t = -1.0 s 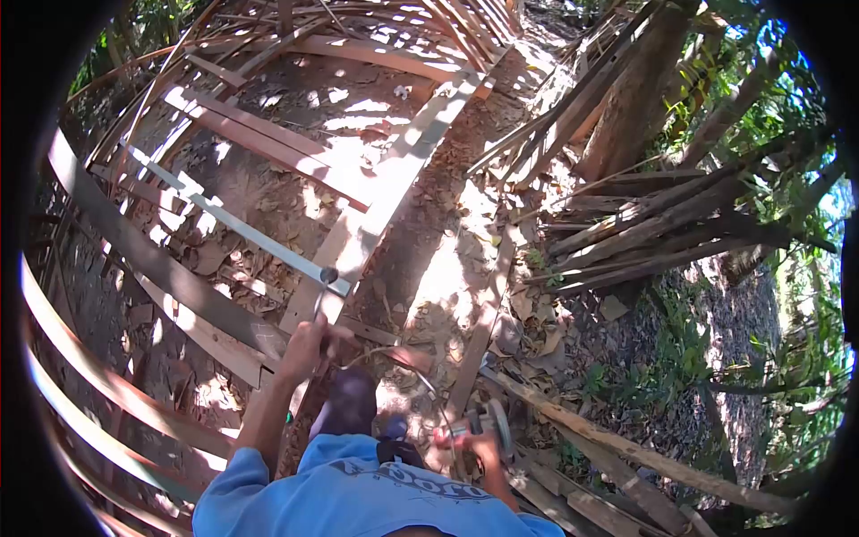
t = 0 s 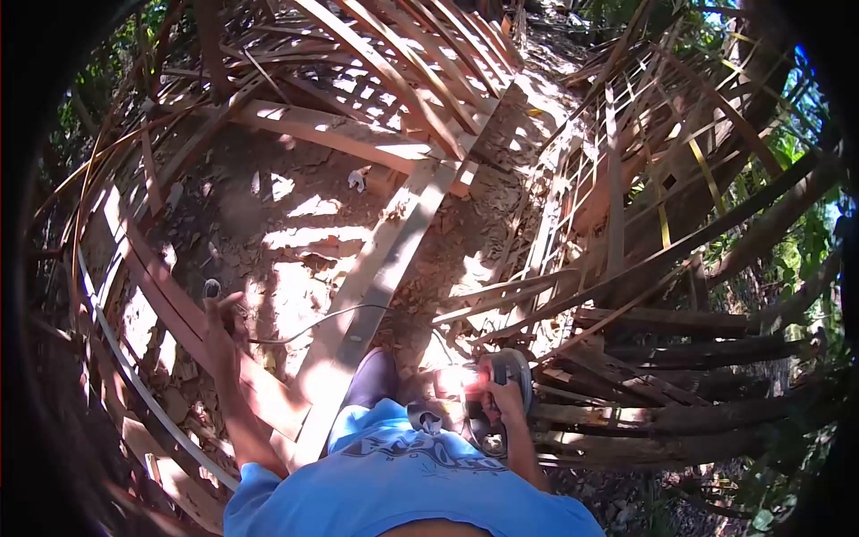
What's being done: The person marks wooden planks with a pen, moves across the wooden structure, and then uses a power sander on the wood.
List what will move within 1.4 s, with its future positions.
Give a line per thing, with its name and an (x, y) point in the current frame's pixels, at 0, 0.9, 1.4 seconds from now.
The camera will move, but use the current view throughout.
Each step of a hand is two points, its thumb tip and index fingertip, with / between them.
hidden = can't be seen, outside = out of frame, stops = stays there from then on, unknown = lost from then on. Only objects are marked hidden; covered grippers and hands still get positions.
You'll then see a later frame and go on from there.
red and gray circular saw: (486, 384) (532, 139) (554, 98)
black power cord with plug: (212, 291) (417, 61) (485, 38)
left hand: (206, 298)/(238, 295) (422, 63)/(426, 75) (491, 40)/(491, 50)
right hand: (482, 386)/(489, 395) (536, 142)/(538, 143) (555, 99)/(556, 101)

